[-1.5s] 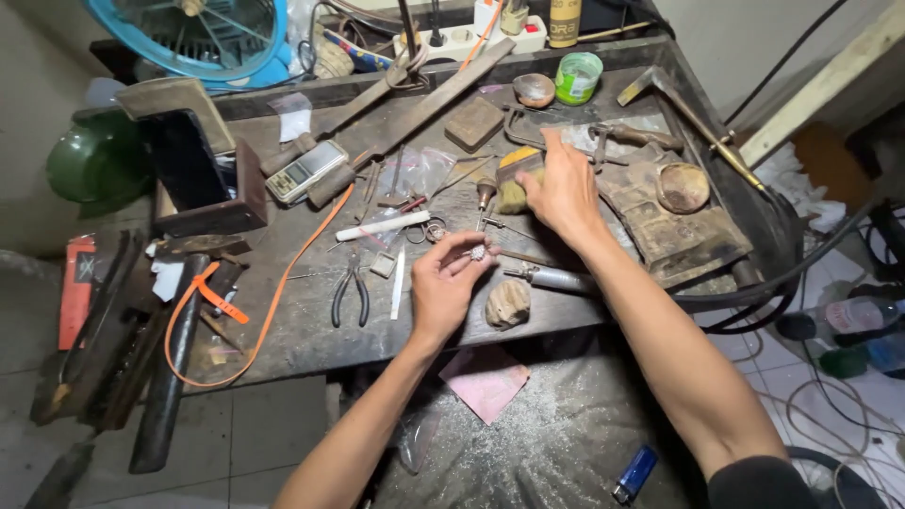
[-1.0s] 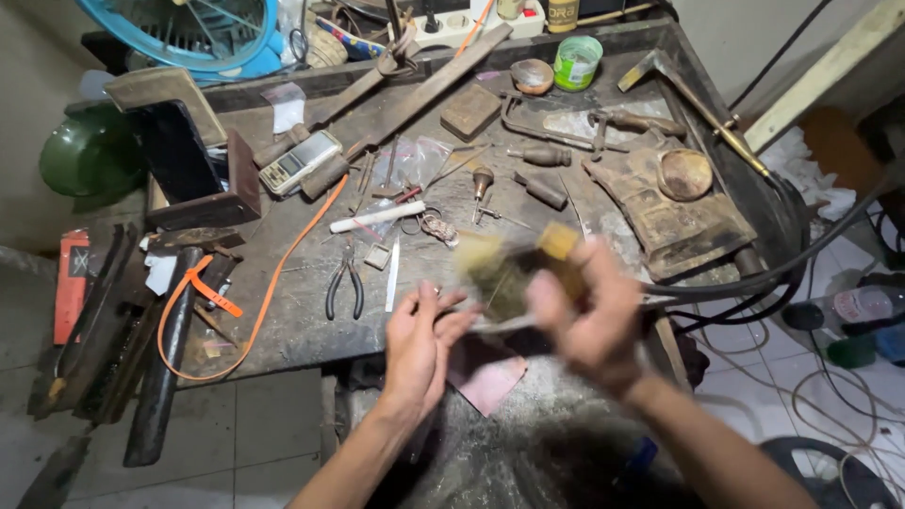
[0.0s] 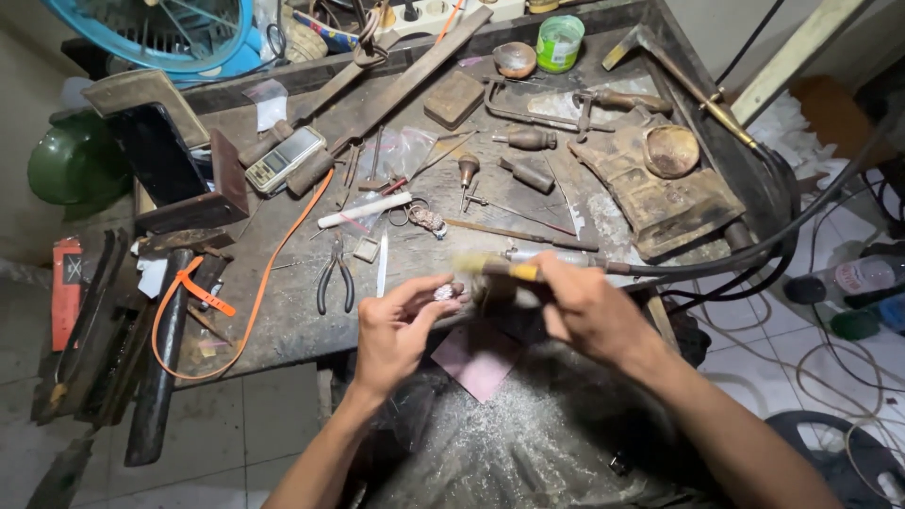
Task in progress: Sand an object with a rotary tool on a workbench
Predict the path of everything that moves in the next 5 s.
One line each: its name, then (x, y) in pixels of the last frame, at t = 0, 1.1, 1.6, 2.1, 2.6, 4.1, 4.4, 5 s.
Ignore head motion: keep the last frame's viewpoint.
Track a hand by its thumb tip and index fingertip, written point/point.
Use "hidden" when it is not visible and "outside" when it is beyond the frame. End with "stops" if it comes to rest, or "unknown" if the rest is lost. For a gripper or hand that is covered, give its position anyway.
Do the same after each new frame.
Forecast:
yellow-handled paintbrush: (502, 277) (497, 287) (538, 266) (516, 285) (542, 299) (511, 309) (575, 226) (576, 198)
small silver ornate ring: (445, 293) (426, 304) (430, 320) (433, 308) (437, 302) (440, 305) (451, 310) (445, 301)
silver rotary tool handpiece: (573, 259) (573, 259) (573, 259) (573, 259) (573, 259) (573, 259) (573, 259) (520, 266)
left hand: (456, 305)/(452, 281) (456, 293)/(449, 291) (463, 326)/(444, 329) (444, 315)/(456, 287) (444, 307)/(440, 296) (437, 308)/(431, 271) (444, 309)/(436, 273) (452, 310)/(437, 279)
right hand: (552, 306)/(531, 279) (500, 303)/(517, 311) (544, 287)/(565, 303) (530, 303)/(542, 305) (565, 318)/(570, 306) (528, 323)/(535, 316) (585, 242)/(583, 263) (525, 275)/(533, 254)

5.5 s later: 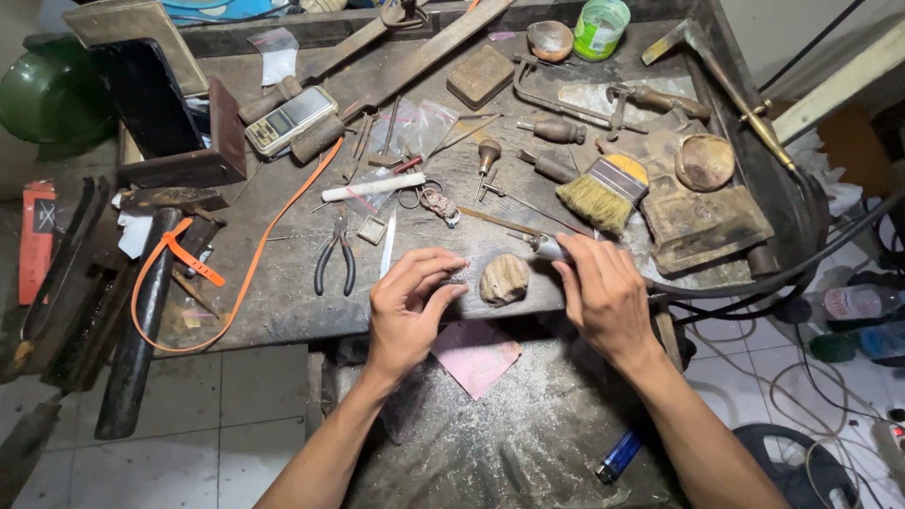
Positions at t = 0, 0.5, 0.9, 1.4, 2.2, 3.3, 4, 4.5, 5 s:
small silver ornate ring: (455, 276) (447, 260) (448, 257) (446, 262) (506, 220) (514, 224) (519, 225) stops
silver rotary tool handpiece: (563, 252) (568, 252) (568, 247) (578, 249) (600, 235) (592, 226) stops
left hand: (464, 282)/(462, 261) (442, 265)/(447, 240) (441, 266)/(446, 239) (457, 271)/(452, 245) (513, 233)/(508, 205) (525, 235)/(514, 208) (530, 238)/(517, 211) stops
right hand: (557, 262)/(561, 238) (552, 264)/(556, 242) (552, 263)/(553, 244) (557, 263)/(557, 244) (562, 254)/(561, 235) (563, 250)/(562, 233) stops

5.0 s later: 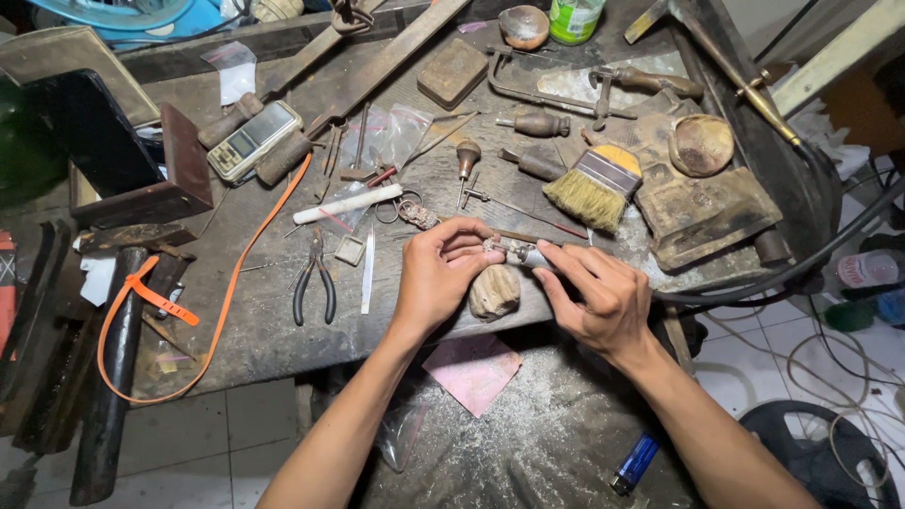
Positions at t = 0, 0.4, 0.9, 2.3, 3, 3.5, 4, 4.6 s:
left hand: (504, 254)/(491, 226) (504, 254)/(491, 226) (500, 254)/(489, 224) (497, 255)/(496, 228) (495, 248)/(493, 227) (356, 197)/(370, 181) (143, 133)/(7, 111) (144, 119)/outside

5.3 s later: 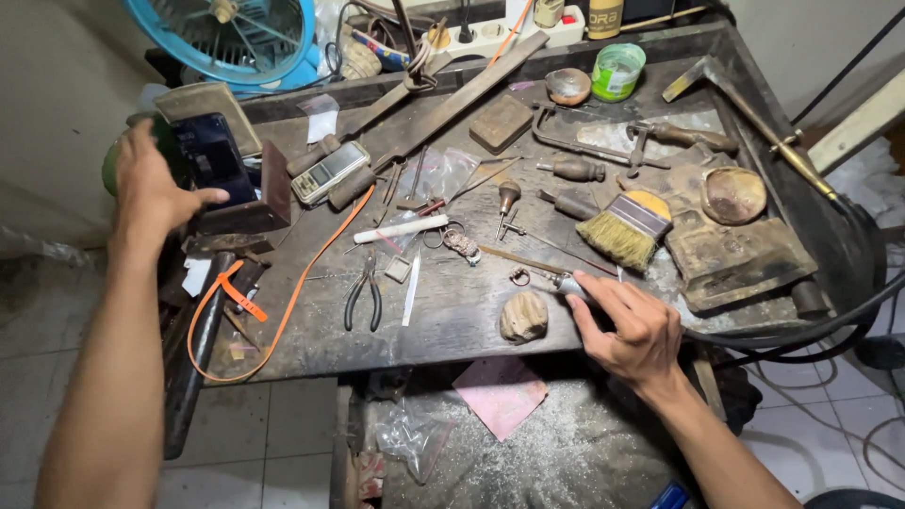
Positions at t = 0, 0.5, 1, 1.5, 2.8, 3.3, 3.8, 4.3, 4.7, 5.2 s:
left hand: (224, 194)/(144, 121) (177, 144)/(128, 120) (197, 175)/(132, 125) (305, 202)/(284, 176) (528, 277)/(532, 257) (528, 278)/(533, 261) (531, 279)/(541, 258) stops

